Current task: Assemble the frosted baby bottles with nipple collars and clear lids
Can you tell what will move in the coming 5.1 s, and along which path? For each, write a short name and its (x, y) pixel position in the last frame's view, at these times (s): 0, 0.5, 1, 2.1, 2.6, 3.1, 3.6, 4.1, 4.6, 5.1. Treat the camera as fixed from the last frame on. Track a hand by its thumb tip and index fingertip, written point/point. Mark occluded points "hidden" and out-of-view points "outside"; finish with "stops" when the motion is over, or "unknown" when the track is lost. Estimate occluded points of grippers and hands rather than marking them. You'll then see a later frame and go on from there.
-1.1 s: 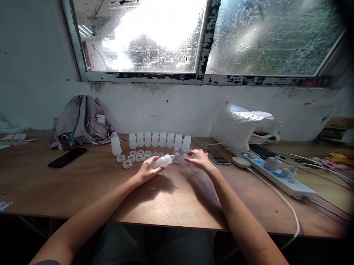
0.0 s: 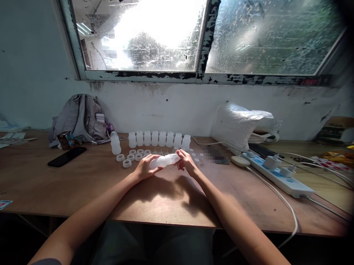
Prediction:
frosted baby bottle: (159, 162) (161, 169) (163, 171) (162, 161) (162, 163) (128, 139) (125, 142) stops
white collar with nipple: (169, 159) (171, 167) (173, 168) (163, 153) hidden hidden hidden hidden hidden hidden
clear bottle lid: (175, 158) (175, 167) (176, 168) (163, 150) (162, 149) hidden hidden hidden hidden (122, 131)
white collar ring: (127, 163) (127, 163) (127, 163) (127, 163) (127, 163) (127, 163) (127, 163) (127, 163) (127, 163) (137, 159)
left hand: (162, 169)/(162, 157) (163, 176)/(164, 164) (165, 178)/(166, 165) (167, 174)/(162, 164) (166, 150)/(163, 147) (132, 128)/(127, 126) (129, 131)/(122, 131) (127, 131)/(120, 132) (133, 134)/(133, 128) (133, 163)/(129, 161)
right hand: (177, 152)/(175, 157) (178, 158)/(177, 166) (179, 159)/(177, 167) (175, 153)/(169, 156) (179, 152)/(174, 155) (176, 155)/(174, 158) (174, 156)/(173, 160) (173, 157)/(172, 162) (168, 163)/(168, 166) (161, 167)/(159, 164)

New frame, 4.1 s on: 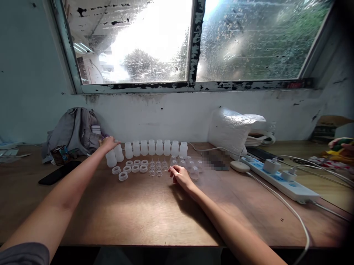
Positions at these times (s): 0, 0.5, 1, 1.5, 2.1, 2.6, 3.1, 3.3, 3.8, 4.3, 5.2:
white collar ring: (123, 176) (123, 176) (133, 171) (144, 165) (153, 176) (153, 179) (154, 179) (155, 178) (159, 179) (158, 180) (150, 173)
clear silicone nipple: hidden (159, 173) (155, 176) (151, 180) (154, 180) (153, 183) (154, 176) (154, 177) (159, 176) (158, 178) (154, 175)
left hand: (122, 142)/(115, 143) (128, 144)/(128, 138) (129, 175)/(125, 173) (146, 167)/(144, 166) (158, 183)/(154, 172) (159, 187)/(154, 174) (153, 170)/(152, 173) (154, 169)/(155, 174) (156, 179)/(160, 173) (156, 187)/(159, 174) (149, 172)/(153, 169)
right hand: (170, 167)/(169, 172) (166, 173)/(165, 176) (158, 178)/(156, 174) (155, 194)/(149, 185) (168, 167)/(166, 171) (166, 168)/(164, 171) (164, 177)/(160, 172) (158, 178)/(156, 174) (160, 176)/(161, 175) (158, 176)/(161, 176) (154, 176)/(154, 175)

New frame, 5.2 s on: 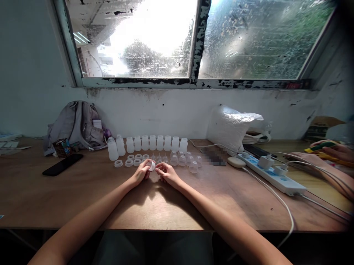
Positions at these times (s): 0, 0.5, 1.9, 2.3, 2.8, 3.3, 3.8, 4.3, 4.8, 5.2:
frosted baby bottle: (130, 145) (130, 145) (151, 159) (154, 167) (151, 162) (152, 167) (150, 168) (151, 171) stops
white collar ring: (152, 166) (150, 168) (160, 159) (160, 158) (164, 156) (161, 164) (159, 166) (160, 169) stops
clear silicone nipple: (155, 169) (153, 171) (163, 164) (162, 163) (167, 160) (165, 162) (164, 164) (164, 169) stops
left hand: (151, 165)/(155, 163) (152, 160)/(152, 169) (150, 148)/(148, 149) (160, 170)/(153, 155) (154, 168)/(150, 156) (153, 171)/(155, 162) (152, 172)/(154, 163) (152, 176)/(155, 166) (152, 175)/(154, 165) (153, 174)/(156, 168)
right hand: (156, 169)/(155, 168) (152, 171)/(155, 177) (162, 164)/(162, 166) (162, 163)/(163, 165) (168, 160)/(167, 160) (168, 162)/(165, 162) (167, 164)/(165, 166) (165, 164)/(167, 168) (164, 167)/(166, 167) (165, 164)/(171, 172)

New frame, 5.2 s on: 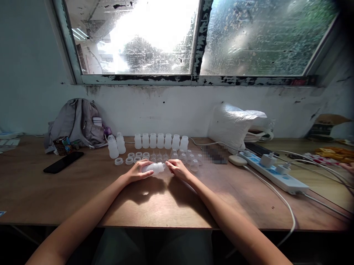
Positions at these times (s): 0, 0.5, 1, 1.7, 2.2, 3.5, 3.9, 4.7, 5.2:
frosted baby bottle: (153, 169) (157, 172) (157, 172) (155, 164) (154, 167) (157, 175) (158, 177) (159, 177) (161, 164)
white collar ring: (161, 167) (163, 164) (162, 161) (162, 158) (161, 163) (168, 174) (168, 176) (169, 177) (167, 158)
clear silicone nipple: (165, 166) (166, 160) (166, 156) (165, 156) (164, 160) hidden hidden hidden hidden
clear bottle lid: (194, 166) (194, 166) (194, 166) (192, 163) (190, 161) (173, 172) (173, 176) (173, 176) (170, 156)
left hand: (154, 172)/(156, 166) (163, 176)/(161, 165) (162, 170)/(166, 171) (159, 171)/(157, 162) (156, 173)/(156, 160) (158, 182)/(161, 170) (158, 185)/(162, 172) (161, 185)/(163, 172) (159, 174)/(160, 159)
right hand: (165, 162)/(171, 170) (165, 161)/(161, 161) (167, 160)/(161, 154) (171, 158)/(171, 156) (187, 157)/(184, 155) (172, 154)/(169, 164) (169, 160)/(166, 170) (169, 159)/(167, 170) (175, 154)/(169, 161)

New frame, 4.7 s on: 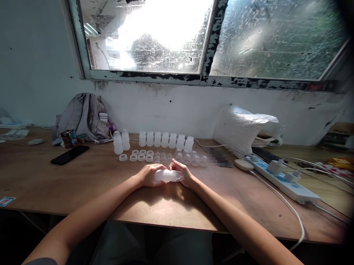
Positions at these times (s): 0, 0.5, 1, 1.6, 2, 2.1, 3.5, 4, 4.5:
frosted baby bottle: (163, 176) (166, 163) (162, 164) (158, 153) (138, 137) (136, 138) stops
white collar ring: (173, 176) (173, 158) (163, 154) hidden hidden hidden hidden hidden hidden
clear bottle lid: (178, 176) (175, 155) (163, 151) (158, 139) hidden hidden (134, 130) stops
left hand: (165, 184)/(168, 171) (164, 172)/(165, 158) unknown
right hand: (175, 158)/(171, 170) (181, 154)/(174, 160) (171, 164)/(169, 165) (171, 163)/(169, 165) (171, 164)/(168, 165) (170, 164)/(168, 166) (168, 166)/(167, 167) (156, 171)/(153, 163) (155, 176)/(152, 167)

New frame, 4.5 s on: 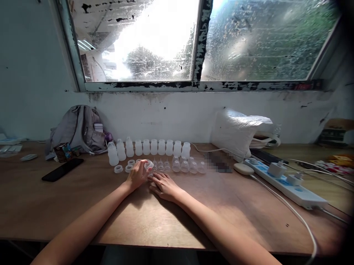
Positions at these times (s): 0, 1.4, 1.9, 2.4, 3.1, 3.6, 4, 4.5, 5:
white collar ring: (148, 166) (156, 176) (159, 178) (159, 177) (158, 176) (151, 171) (151, 176) (155, 171) (160, 169)
clear silicone nipple: (150, 179) (155, 174) (158, 175) (160, 175) (158, 175) (155, 174) (154, 177) (159, 173) (164, 170)
left hand: (149, 169)/(149, 163) (153, 171)/(154, 171) (153, 174)/(159, 173) (156, 184)/(162, 173) (155, 176)/(158, 172) (152, 171)/(155, 170) (152, 167)/(153, 174) (151, 158)/(153, 162) (140, 143)/(140, 142)
right hand: (151, 188)/(147, 178) (158, 179)/(155, 175) (161, 175)/(160, 174) (160, 176)/(162, 174) (159, 176)/(160, 174) (155, 174)/(157, 179) (154, 175)/(156, 181) (160, 172)/(162, 178) (165, 168)/(167, 175)

